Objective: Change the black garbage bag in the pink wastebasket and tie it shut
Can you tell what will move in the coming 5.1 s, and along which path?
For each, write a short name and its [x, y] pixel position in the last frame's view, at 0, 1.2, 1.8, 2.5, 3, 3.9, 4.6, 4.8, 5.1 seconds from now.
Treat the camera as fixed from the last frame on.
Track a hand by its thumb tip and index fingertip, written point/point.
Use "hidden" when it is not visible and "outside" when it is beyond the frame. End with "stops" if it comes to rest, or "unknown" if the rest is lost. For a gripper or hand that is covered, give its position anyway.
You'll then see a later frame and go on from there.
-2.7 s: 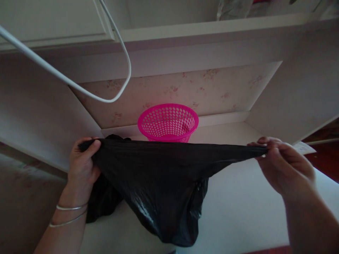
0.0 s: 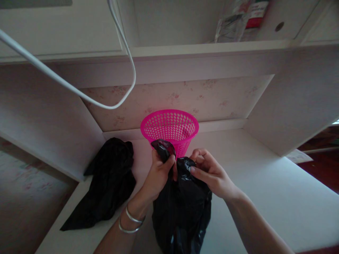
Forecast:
filled black garbage bag: [181, 208] [180, 219] [181, 219] [182, 223] [181, 220] [185, 223] [186, 219] [187, 217] [190, 210]
left hand: [177, 155]/[167, 149] [187, 188]/[188, 178] [195, 221]/[198, 217] [190, 189]/[186, 174] [180, 171]/[186, 173] [185, 190]/[197, 180] [186, 194]/[197, 187] [184, 197]/[193, 191] [181, 219]/[191, 224]
right hand: [192, 168]/[191, 158] [182, 178]/[177, 177] [181, 159]/[182, 165] [189, 191]/[185, 184] [193, 187]/[190, 188] [196, 179]/[188, 175] [195, 172]/[194, 171] [193, 163]/[193, 161] [192, 161]/[194, 159]

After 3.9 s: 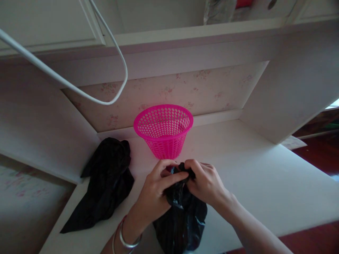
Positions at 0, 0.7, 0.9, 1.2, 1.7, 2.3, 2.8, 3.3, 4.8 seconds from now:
filled black garbage bag: [181, 217] [180, 208] [184, 208] [187, 201] [178, 210] [179, 216] [180, 214] [223, 174] [251, 156]
left hand: [180, 185]/[192, 175] [181, 189]/[192, 182] [180, 192]/[188, 186] [178, 214]/[188, 218] [184, 180]/[189, 178] [180, 168]/[184, 167] [183, 170]/[183, 159] [168, 184]/[169, 185] [90, 180]/[82, 181]
right hand: [192, 173]/[183, 170] [189, 167]/[188, 165] [188, 157]/[188, 155] [189, 155]/[190, 153] [185, 160]/[187, 156] [170, 197]/[172, 185] [176, 183]/[178, 188] [232, 155]/[225, 152] [212, 175]/[212, 172]

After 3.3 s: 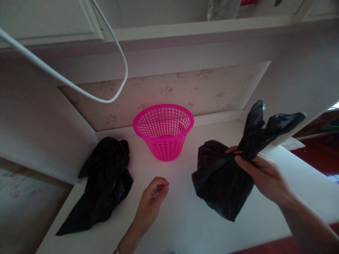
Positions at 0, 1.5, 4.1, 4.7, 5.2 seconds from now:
filled black garbage bag: [225, 178] [259, 166] stops
empty black garbage bag: [104, 185] [103, 182] hidden [150, 118] [155, 116]
left hand: [168, 186]/[169, 187] [88, 181]/[79, 182] unknown
right hand: [234, 157]/[227, 154] [212, 177]/[213, 174] [167, 164]/[158, 145] [181, 112]/[178, 115] [196, 115]/[190, 125]

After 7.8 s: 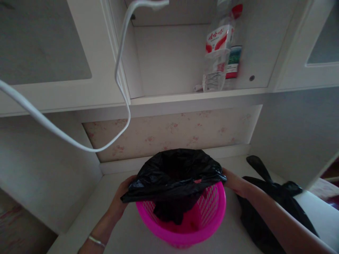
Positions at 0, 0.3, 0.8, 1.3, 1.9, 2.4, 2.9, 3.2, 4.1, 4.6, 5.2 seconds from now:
empty black garbage bag: [175, 180] [175, 183] [175, 187] [181, 203] [180, 202] [178, 217] [173, 212] [166, 207] [166, 218] [164, 214] [160, 210]
pink wastebasket: [181, 210] [181, 210] [181, 210] [181, 210] [180, 205] [178, 219] [173, 215] [166, 211] [165, 218] [164, 216] [160, 210]
left hand: [142, 185]/[142, 179] [130, 202]/[133, 188] [133, 232]/[142, 222] [146, 244]/outside [162, 245]/[171, 234] [137, 249]/[139, 245] [139, 222]/[149, 219] [166, 250]/outside [129, 204]/[127, 220] outside outside
right hand: [209, 180]/[207, 175] [227, 179]/[219, 169] [230, 194]/[235, 199] [231, 215]/[235, 231] [213, 246]/[202, 223] outside/[190, 224] outside unknown

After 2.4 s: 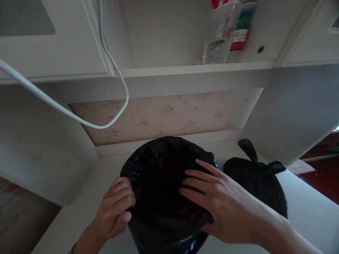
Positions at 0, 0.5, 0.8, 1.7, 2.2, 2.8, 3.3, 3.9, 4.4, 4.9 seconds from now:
empty black garbage bag: [168, 192] [164, 188] [158, 184] [157, 193] [156, 190] [152, 187] [159, 176] [161, 188] [160, 188] [157, 193]
pink wastebasket: [168, 194] [162, 192] [154, 189] [153, 195] [152, 193] [149, 188] [155, 180] [158, 192] [157, 192] [153, 198]
left hand: [128, 219]/[132, 215] [131, 197]/[140, 194] [155, 218]/[155, 225] [121, 182]/[120, 195] outside/[130, 243] [160, 233]/[141, 239] [155, 247]/[151, 200] [117, 184]/[126, 186] [138, 204]/[133, 219] [108, 199]/[115, 199]
right hand: [193, 228]/[179, 197] [171, 239]/[179, 221] unknown

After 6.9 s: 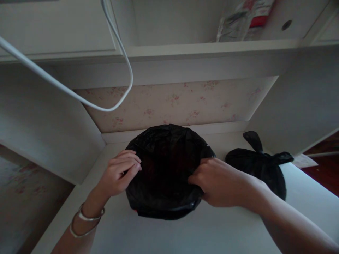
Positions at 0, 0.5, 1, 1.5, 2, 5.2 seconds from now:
empty black garbage bag: [168, 171] [169, 169] [165, 173] [164, 166] [170, 169] [168, 161]
pink wastebasket: [168, 171] [169, 171] [165, 173] [164, 167] [166, 162] [166, 162]
left hand: [139, 166]/[141, 175] [153, 184]/[150, 202] [139, 191]/[144, 194] [148, 189]/[152, 187] [139, 189]/[137, 202] [133, 148]/[131, 144]
right hand: [199, 190]/[199, 189] [188, 223]/[185, 200] [194, 203]/[194, 197] [188, 204]/[178, 176] [204, 191]/[205, 201] unknown

